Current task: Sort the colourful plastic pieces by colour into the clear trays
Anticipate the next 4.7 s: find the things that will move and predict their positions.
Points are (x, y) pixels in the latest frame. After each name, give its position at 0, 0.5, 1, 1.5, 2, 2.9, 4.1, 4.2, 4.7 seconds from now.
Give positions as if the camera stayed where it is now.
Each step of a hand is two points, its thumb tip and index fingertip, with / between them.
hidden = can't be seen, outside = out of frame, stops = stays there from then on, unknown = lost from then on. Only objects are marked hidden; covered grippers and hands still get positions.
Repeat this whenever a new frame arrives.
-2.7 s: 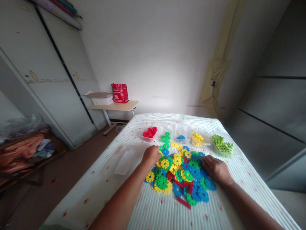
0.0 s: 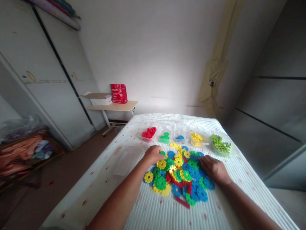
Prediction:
left hand: (162, 158)/(161, 155) (162, 161)/(162, 157) (160, 155)/(160, 152) (163, 158)/(164, 155) (162, 159)/(164, 154) (161, 150)/(165, 150) (167, 176)/(166, 163) stops
right hand: (202, 161)/(201, 162) (201, 161)/(202, 163) (202, 161)/(202, 164) (202, 161)/(203, 165) (201, 161)/(202, 164) (202, 161)/(203, 164) (202, 159)/(206, 166) (204, 158)/(208, 166) (200, 156)/(201, 150)

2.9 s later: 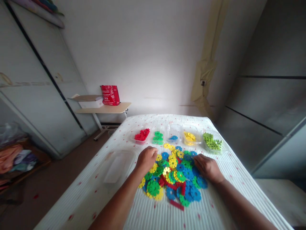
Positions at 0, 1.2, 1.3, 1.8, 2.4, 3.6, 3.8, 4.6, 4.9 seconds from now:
green plastic snowflake pieces: (187, 153) (187, 153) (187, 153) (195, 151) (195, 153) (185, 151) (179, 153) (172, 144) (160, 131)
left hand: (155, 152)/(159, 152) (161, 178)/(160, 165) (162, 180)/(161, 164) (162, 178)/(161, 164) (161, 178)/(161, 165) (161, 177)/(161, 166) (161, 176)/(161, 166) (159, 174)/(159, 165) (151, 170)/(154, 165)
right hand: (195, 160)/(196, 164) (195, 158)/(199, 165) (197, 158)/(201, 165) (194, 156)/(194, 149) (197, 158)/(196, 154) (185, 154)/(185, 149) (180, 156)/(179, 150) (173, 147)/(174, 144) (162, 132)/(159, 125)

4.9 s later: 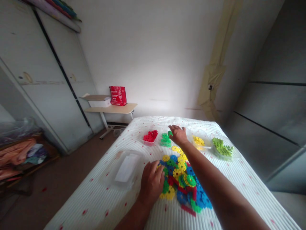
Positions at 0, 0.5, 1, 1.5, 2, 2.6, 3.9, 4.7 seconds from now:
green plastic snowflake pieces: hidden (199, 171) (200, 171) (196, 171) (186, 166) (201, 168) (210, 178) (211, 177)
left hand: (161, 172)/(164, 167) (168, 179)/(165, 167) (164, 175)/(163, 166) stops
right hand: (171, 134)/(169, 128) (201, 157)/(196, 157) (200, 174)/(193, 169) (197, 174)/(191, 167) (185, 169)/(184, 163) (202, 169)/(198, 164) (210, 181)/(207, 173) (211, 180)/(210, 180)

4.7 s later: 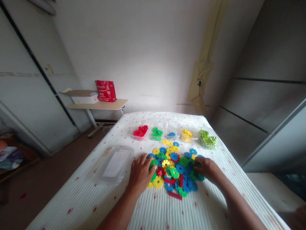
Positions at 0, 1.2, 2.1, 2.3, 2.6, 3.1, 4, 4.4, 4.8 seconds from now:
green plastic snowflake pieces: (197, 165) (192, 165) (158, 133) hidden hidden hidden hidden hidden hidden
blue plastic snowflake pieces: (176, 144) (176, 144) (176, 144) (176, 144) (178, 145) (181, 148) (191, 146) (188, 153) (185, 146)
right hand: (197, 167)/(196, 167) (193, 168)/(186, 162) (169, 133)/(167, 132) (182, 141)/(176, 140) (178, 148)/(171, 145) (182, 152)/(180, 146) (191, 149)/(187, 143) (189, 157)/(185, 152) (185, 148)/(183, 144)

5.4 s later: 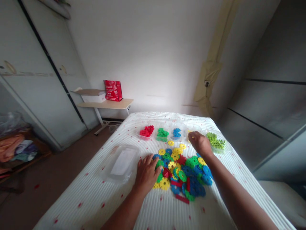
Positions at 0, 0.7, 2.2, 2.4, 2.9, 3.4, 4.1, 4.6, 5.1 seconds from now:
blue plastic snowflake pieces: hidden (210, 163) (200, 155) (199, 152) (177, 133) hidden hidden hidden hidden
yellow plastic snowflake pieces: (202, 161) (202, 161) (202, 161) (202, 161) (202, 161) (194, 158) (183, 149) (183, 151) (178, 149)
right hand: (190, 136)/(188, 136) (212, 166)/(204, 158) (201, 159)/(199, 155) (200, 155)/(198, 152) (187, 141)/(183, 139) (191, 161)/(188, 154) (182, 149)/(179, 146) (185, 152)/(183, 149) (179, 150)/(175, 145)

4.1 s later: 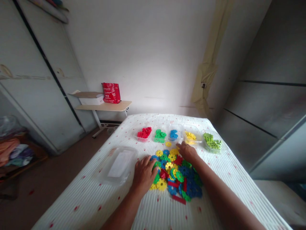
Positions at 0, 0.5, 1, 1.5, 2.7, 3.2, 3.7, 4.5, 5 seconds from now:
yellow plastic snowflake pieces: (179, 148) (180, 150) (174, 149) (174, 151) (190, 135) hidden hidden hidden hidden
large blue plastic snowflake pieces: (212, 177) (212, 177) (212, 177) (212, 177) (212, 177) (212, 178) (205, 173) (207, 180) (197, 149)
right hand: (179, 149)/(177, 146) (182, 152)/(180, 149) (176, 150)/(172, 146) (174, 153)/(172, 149) (199, 138)/(198, 141) (213, 183)/(207, 173) (208, 175)/(205, 169) (206, 185)/(201, 178) (197, 153)/(194, 147)

